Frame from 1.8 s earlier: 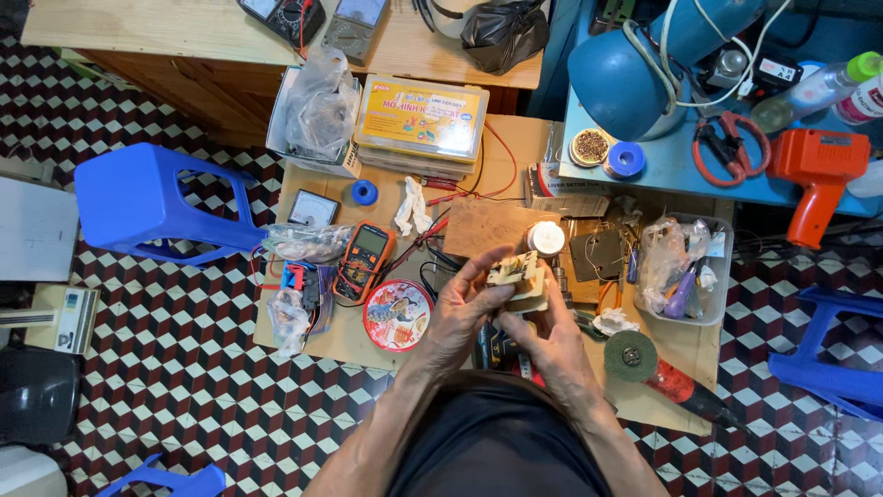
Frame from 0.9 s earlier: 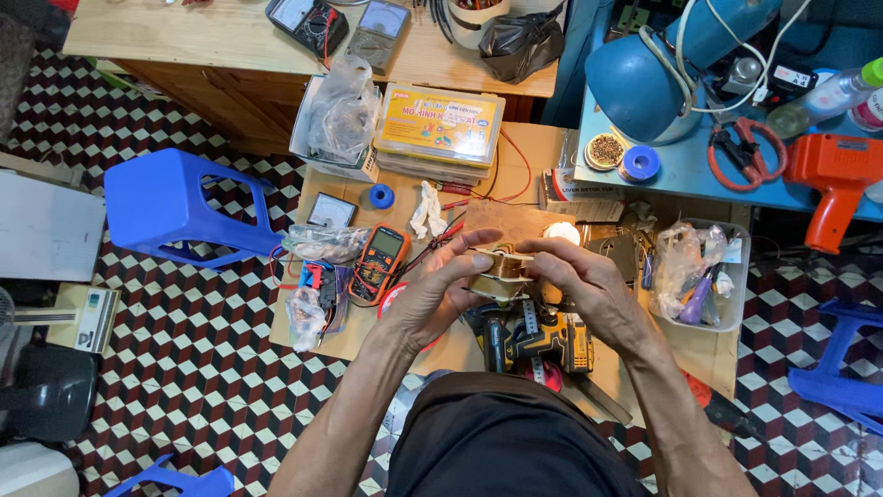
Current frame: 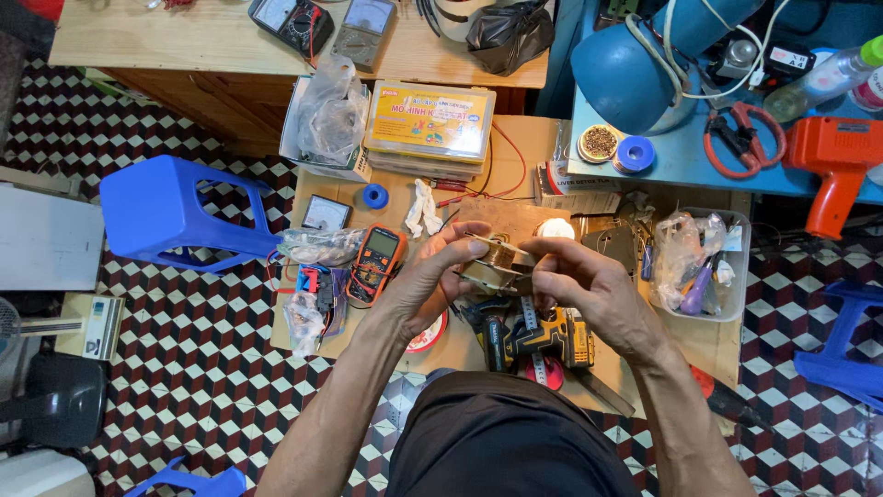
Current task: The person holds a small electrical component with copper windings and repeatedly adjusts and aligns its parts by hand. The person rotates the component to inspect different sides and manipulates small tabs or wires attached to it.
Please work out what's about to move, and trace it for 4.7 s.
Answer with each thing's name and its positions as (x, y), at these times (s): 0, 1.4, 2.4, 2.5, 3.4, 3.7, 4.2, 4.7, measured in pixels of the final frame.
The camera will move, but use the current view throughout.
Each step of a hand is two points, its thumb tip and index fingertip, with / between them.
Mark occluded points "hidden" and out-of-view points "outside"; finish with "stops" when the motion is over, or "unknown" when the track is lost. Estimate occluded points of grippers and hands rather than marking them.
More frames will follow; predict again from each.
small transformer bobbin with copper windings: (499, 266) (457, 223) (552, 199) (558, 198) (572, 213) (570, 217) (572, 250) (590, 286)
left hand: (478, 247)/(486, 228) (464, 247)/(449, 202) (549, 219)/(534, 180) (555, 219)/(540, 178) (551, 213)/(554, 201) (549, 219)/(550, 209) (549, 248)/(554, 237) (573, 278)/(582, 263)
right hand: (540, 278)/(525, 253) (487, 276)/(486, 263) (601, 260)/(595, 246) (607, 258)/(601, 246) (612, 247)/(607, 239) (610, 259)/(602, 253) (606, 283)/(598, 275) (616, 286)/(603, 279)

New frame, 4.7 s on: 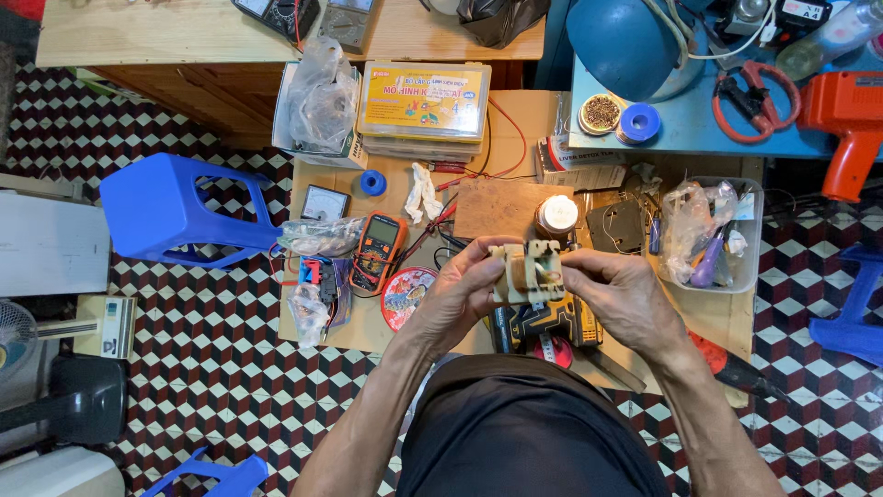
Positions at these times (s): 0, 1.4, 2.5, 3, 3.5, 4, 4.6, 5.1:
small transformer bobbin with copper windings: (526, 272) (394, 259) (471, 170) (494, 187) (483, 208) (469, 268) (514, 328) (497, 310)
left hand: (498, 261)/(518, 243) (394, 295)/(390, 221) (467, 198)/(431, 155) (463, 191)/(467, 175) (448, 200)/(485, 198) (441, 249)/(482, 248) (497, 294)/(524, 295) (485, 300)/(501, 285)
right hand: (557, 272)/(545, 263) (396, 240)/(402, 233) (506, 213)/(503, 200) (535, 231)/(532, 218) (540, 238)/(536, 226) (527, 270)/(521, 266) (545, 280)/(540, 274) (514, 272)/(514, 262)

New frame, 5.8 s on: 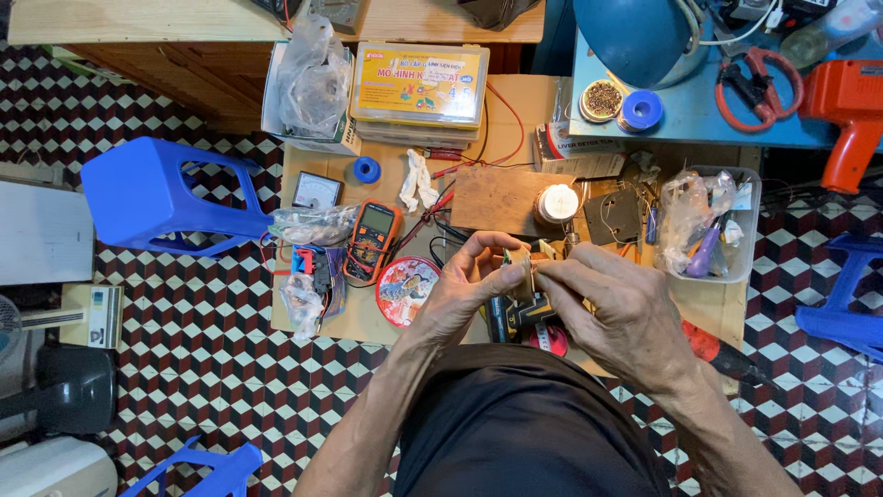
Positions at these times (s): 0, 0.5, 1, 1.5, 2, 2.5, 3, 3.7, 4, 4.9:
small transformer bobbin with copper windings: (530, 269) (530, 265) (575, 304) (631, 336) (640, 324) (534, 331) (511, 313) (502, 304) (481, 303) (452, 254)
left hand: (516, 273)/(516, 247) (495, 263)/(503, 245) (538, 305)/(544, 278) (584, 330)/(610, 308) (598, 311)/(634, 300) (506, 291)/(537, 287) (487, 319)/(507, 274) (484, 320)/(499, 266) (482, 330)/(485, 282) (469, 284)/(451, 246)
right hand: (545, 285)/(542, 267) (557, 327)/(557, 311) (621, 388)/(622, 370) (698, 410)/(697, 391) (719, 386)/(711, 366) (590, 307)/(587, 290) (536, 273)/(533, 259) (512, 289)/(512, 276) (497, 306)/(496, 288) (475, 267)/(475, 250)

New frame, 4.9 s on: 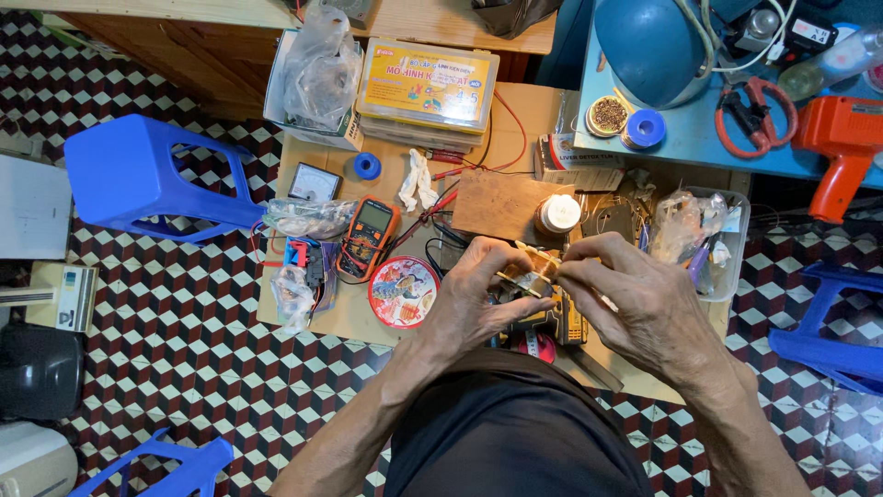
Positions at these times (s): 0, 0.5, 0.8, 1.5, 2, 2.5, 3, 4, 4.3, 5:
small transformer bobbin with copper windings: (530, 272) (606, 282) (672, 326) (655, 354) (662, 354) (659, 352) (662, 366) (647, 371) (673, 384) (808, 333)
left hand: (546, 307)/(526, 262) (624, 313)/(599, 275) (685, 356)/(661, 317) (664, 377)/(639, 341) (671, 378)/(643, 341) (673, 377)/(647, 339) (682, 399)/(661, 351) (665, 407)/(649, 359) (693, 421)/(681, 372) (813, 374)/(752, 303)
right hand: (563, 290)/(564, 270) (683, 267)/(648, 271) (713, 298)/(692, 294) (719, 326)/(689, 325) (701, 360)/(693, 319) (759, 363)/(746, 343) (726, 362)/(727, 333) (800, 339)/(783, 343) (799, 422)/(799, 393) outside

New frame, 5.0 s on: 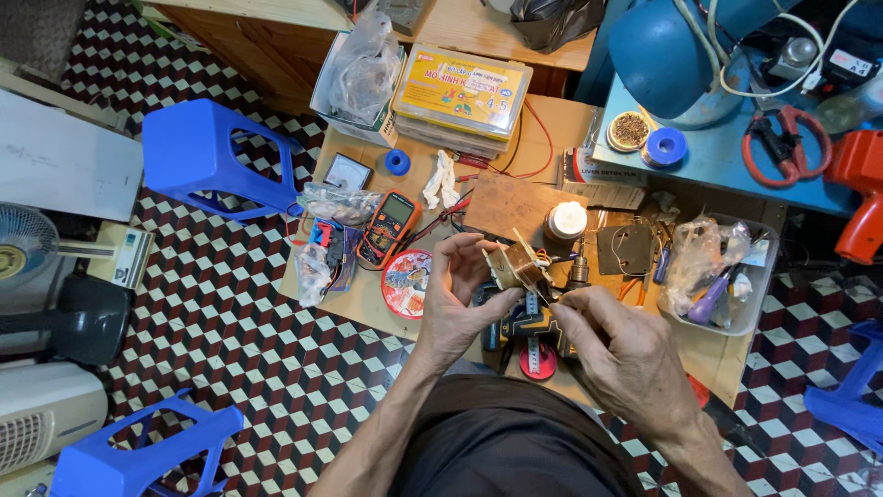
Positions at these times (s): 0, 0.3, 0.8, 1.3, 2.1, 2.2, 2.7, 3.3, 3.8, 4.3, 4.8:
small transformer bobbin with copper windings: (519, 266) (521, 264) (517, 270) (538, 276) (563, 319) (565, 322) (560, 317) (551, 283) (543, 290) (564, 245) (572, 311)
left hand: (517, 300)/(481, 239) (514, 284)/(483, 230) (509, 292)/(486, 239) (519, 274)/(501, 238) (544, 341)/(533, 267) (547, 345)/(536, 271) (543, 343)/(531, 269) (540, 303)/(511, 242) (531, 305)/(506, 243) (546, 253)/(536, 205) (550, 322)/(562, 253)
right hand: (561, 316)/(568, 309) (550, 317)/(559, 310) (540, 333)/(547, 329) (557, 318)/(556, 311) (578, 264)/(581, 259) (581, 269)/(587, 265) (572, 298)/(581, 291) (573, 349)/(580, 340) (564, 343)/(569, 335) (578, 254)/(581, 244) (599, 275)/(601, 271)

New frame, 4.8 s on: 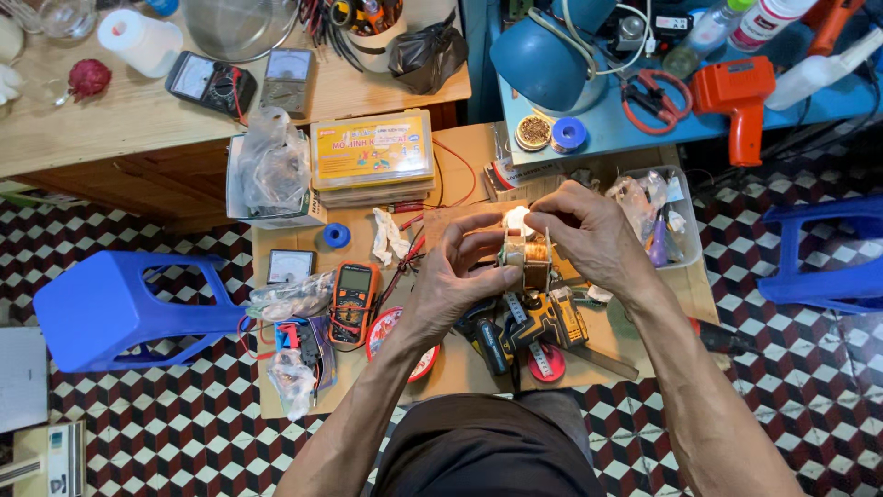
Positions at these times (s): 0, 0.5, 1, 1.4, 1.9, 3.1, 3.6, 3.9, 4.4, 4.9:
small transformer bobbin with copper windings: (527, 260) (545, 265) (532, 261) (540, 247) (542, 249) (541, 294) (533, 294) (529, 283) (528, 279) (522, 286)
left hand: (513, 274)/(497, 217) (534, 287)/(515, 222) (526, 271)/(499, 216) (533, 264)/(503, 213) (535, 268)/(507, 217) (528, 301)/(512, 248) (525, 302)/(506, 246) (524, 293)/(498, 242) (517, 284)/(495, 236) (507, 285)/(487, 237)
right hand: (535, 221)/(536, 220) (556, 232)/(557, 231) (551, 269)/(555, 264) (556, 288)/(559, 288) (565, 288)/(568, 288) (549, 249)/(551, 245) (544, 275)/(548, 269) (545, 302)/(551, 297) (538, 317)/(543, 312) (529, 324)/(531, 320)

